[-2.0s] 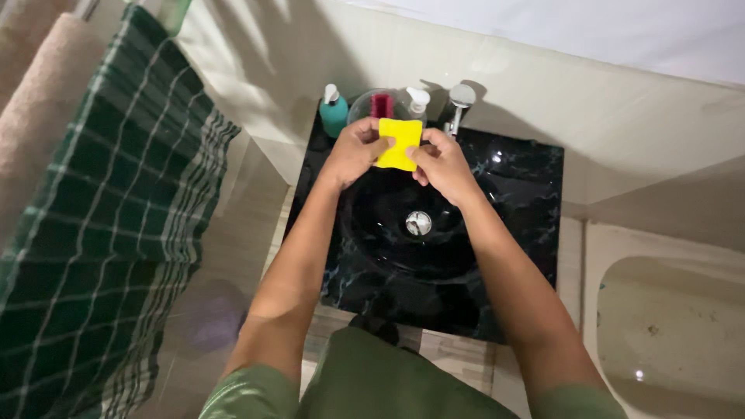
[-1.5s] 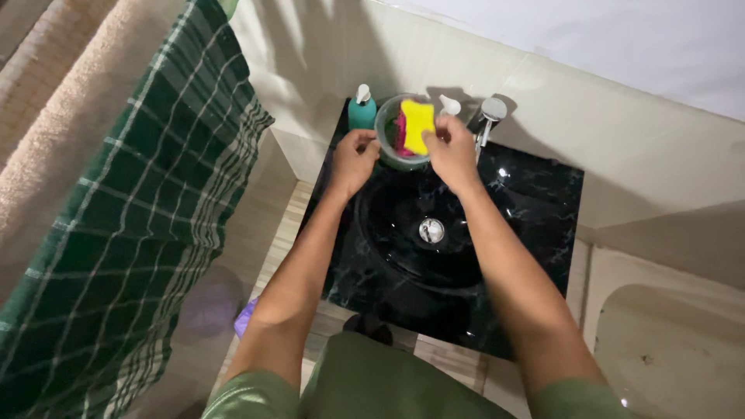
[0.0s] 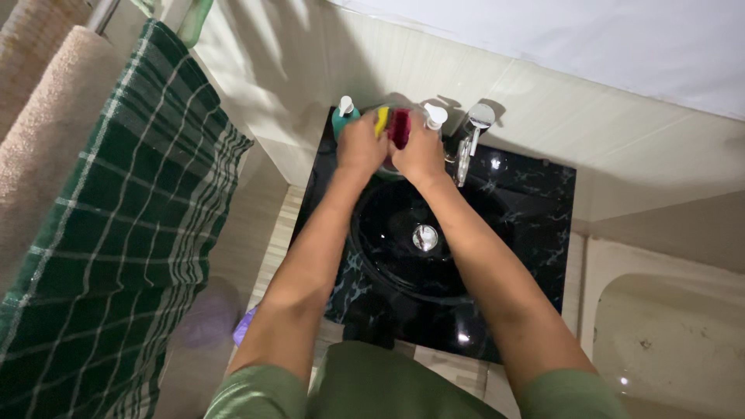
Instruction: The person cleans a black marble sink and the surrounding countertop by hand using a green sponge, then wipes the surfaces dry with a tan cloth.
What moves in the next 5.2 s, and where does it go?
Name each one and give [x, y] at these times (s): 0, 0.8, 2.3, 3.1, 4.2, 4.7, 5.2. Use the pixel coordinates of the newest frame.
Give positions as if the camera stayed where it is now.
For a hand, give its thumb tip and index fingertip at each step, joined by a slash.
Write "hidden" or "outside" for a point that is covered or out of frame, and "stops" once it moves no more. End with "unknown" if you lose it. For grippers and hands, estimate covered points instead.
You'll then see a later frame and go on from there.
yellow and green sponge: [382, 121] [355, 188] stops
pink scrubbing sponge: [399, 127] [378, 190] stops
tan cloth: [49, 134] [49, 134] [49, 134] outside hidden [466, 215] [462, 261]
left hand: [383, 133]/[376, 117] [378, 189]/[375, 184] outside outside unknown
right hand: [388, 141]/[409, 114] [405, 203]/[408, 188] [4, 312]/outside outside unknown

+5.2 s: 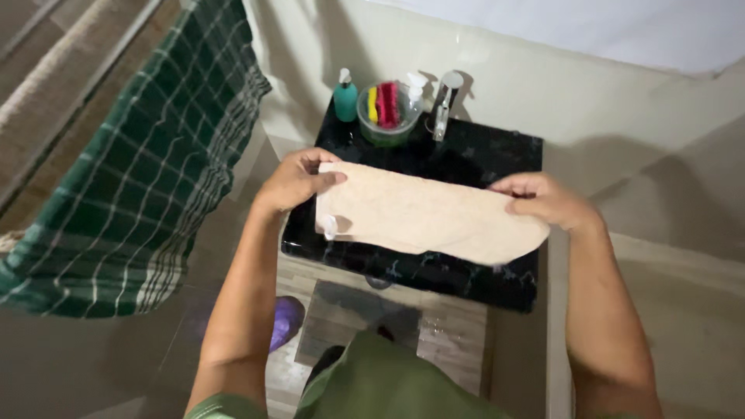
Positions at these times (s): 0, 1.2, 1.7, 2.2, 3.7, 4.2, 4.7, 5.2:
tan cloth: [428, 214] [403, 243] [404, 241] [414, 236] [379, 235] [386, 240] [433, 251] [458, 247]
left hand: [340, 179]/[339, 168] [322, 236]/[321, 246] [329, 241]/[326, 256] [326, 232]/[327, 229] [346, 234]/[340, 217] [341, 224]/[342, 207] [347, 223]/[342, 204] [348, 224]/[343, 205]
right hand: [504, 208]/[495, 194] [478, 265]/[489, 265] [466, 260]/[476, 274] [495, 257]/[495, 241] [390, 231]/[394, 213] [353, 251]/[364, 219] [409, 249]/[421, 229] [433, 237]/[444, 222]

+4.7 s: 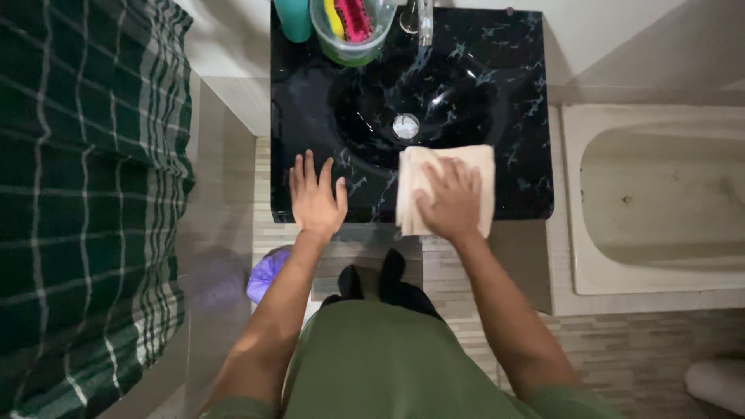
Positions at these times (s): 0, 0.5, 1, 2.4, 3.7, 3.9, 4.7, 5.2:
tan cloth: [446, 190] [473, 179] [400, 189] [427, 174] [459, 160] [460, 173] [475, 161] [480, 173]
left hand: [341, 180]/[329, 159] [343, 181]/[330, 160] [343, 183]/[333, 161] [341, 181]/[330, 157] [340, 180]/[331, 156] [343, 180]/[334, 158] [399, 182]/[389, 165] [398, 178]/[389, 163]
right hand: [418, 193]/[426, 166] [442, 173]/[450, 152] [360, 198]/[370, 163] [391, 176]/[404, 153] [428, 163]/[440, 148] [428, 181]/[442, 158] [447, 171]/[456, 151] [454, 190]/[465, 162]

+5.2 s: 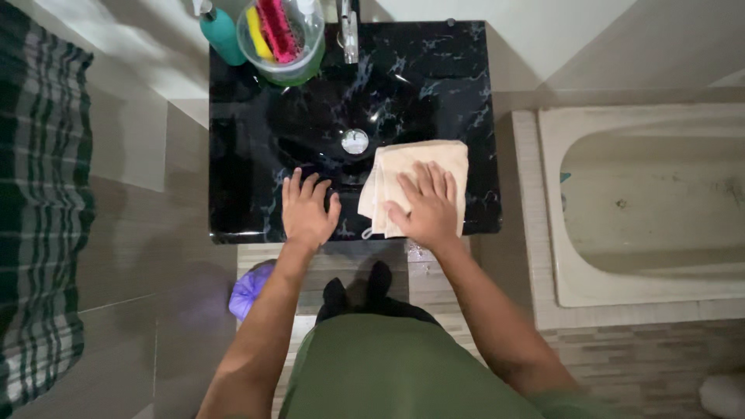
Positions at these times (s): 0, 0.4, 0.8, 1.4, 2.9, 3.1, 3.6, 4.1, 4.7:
tan cloth: [417, 187] [421, 196] [423, 180] [428, 201] [457, 177] [459, 143] [458, 140] [459, 134] [456, 79]
left hand: [335, 195]/[327, 180] [335, 193]/[325, 181] [340, 190]/[330, 180] [343, 190]/[331, 179] [360, 190]/[349, 180] [386, 192]/[378, 179] [388, 189]/[374, 175] [388, 194]/[375, 179] [381, 183]/[369, 167]
right hand: [390, 206]/[401, 176] [396, 216]/[410, 184] [391, 190]/[405, 162] [406, 222]/[413, 208] [433, 185]/[440, 155] [436, 151]/[443, 120] [430, 161]/[436, 133] [423, 145]/[440, 115] [426, 91]/[437, 64]

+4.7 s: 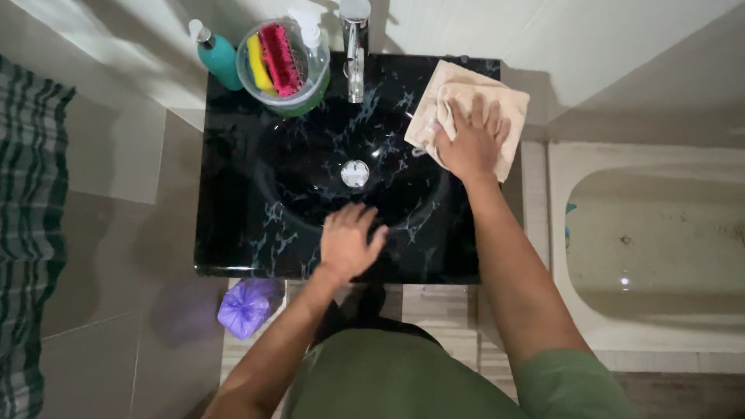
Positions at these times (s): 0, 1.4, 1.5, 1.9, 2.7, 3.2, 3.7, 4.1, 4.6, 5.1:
tan cloth: [469, 120] [438, 100] [429, 98] [409, 86] [476, 95] [467, 91] [409, 87] [461, 89] [462, 93] [406, 102]
left hand: [380, 226]/[370, 206] [283, 145]/[259, 117] [283, 145]/[259, 117] [283, 142]/[259, 116] [282, 147]/[258, 120] stops
right hand: [436, 129]/[450, 101] [398, 115]/[412, 84] [388, 114]/[401, 82] [371, 98]/[379, 63] [458, 97]/[466, 68] [442, 87]/[458, 65] [394, 101]/[393, 74] [452, 93]/[451, 70] [434, 91]/[450, 68] [389, 118]/[383, 107]

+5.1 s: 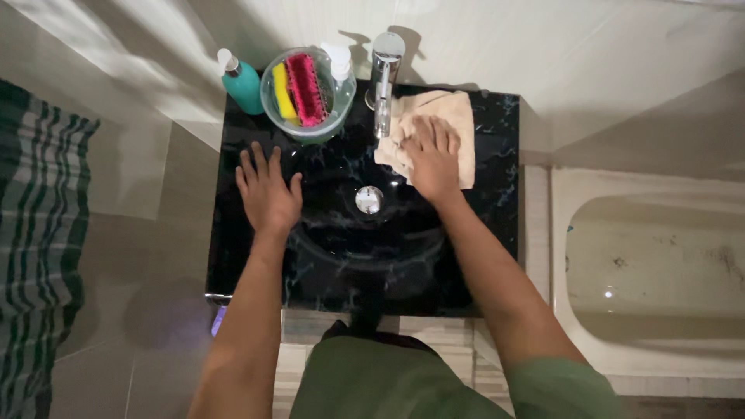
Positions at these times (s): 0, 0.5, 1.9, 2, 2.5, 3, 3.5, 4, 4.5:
tan cloth: [428, 139] [452, 193] [339, 271] [330, 258] [291, 188] [282, 233] [272, 281] [248, 288] [242, 253]
left hand: [298, 175]/[274, 148] [297, 182]/[275, 153] [367, 292]/[355, 259] [357, 275]/[344, 250] [307, 205]/[313, 183] [308, 253]/[298, 228] [292, 310]/[278, 275] [262, 304]/[245, 272] [247, 250]/[228, 220]
right hand: [411, 153]/[405, 142] [425, 219]/[424, 199] [408, 252]/[405, 239] [406, 251]/[406, 239] [395, 249]/[407, 236] [394, 249]/[404, 237] [353, 264]/[355, 243] [261, 309]/[257, 277] [253, 249]/[243, 222]

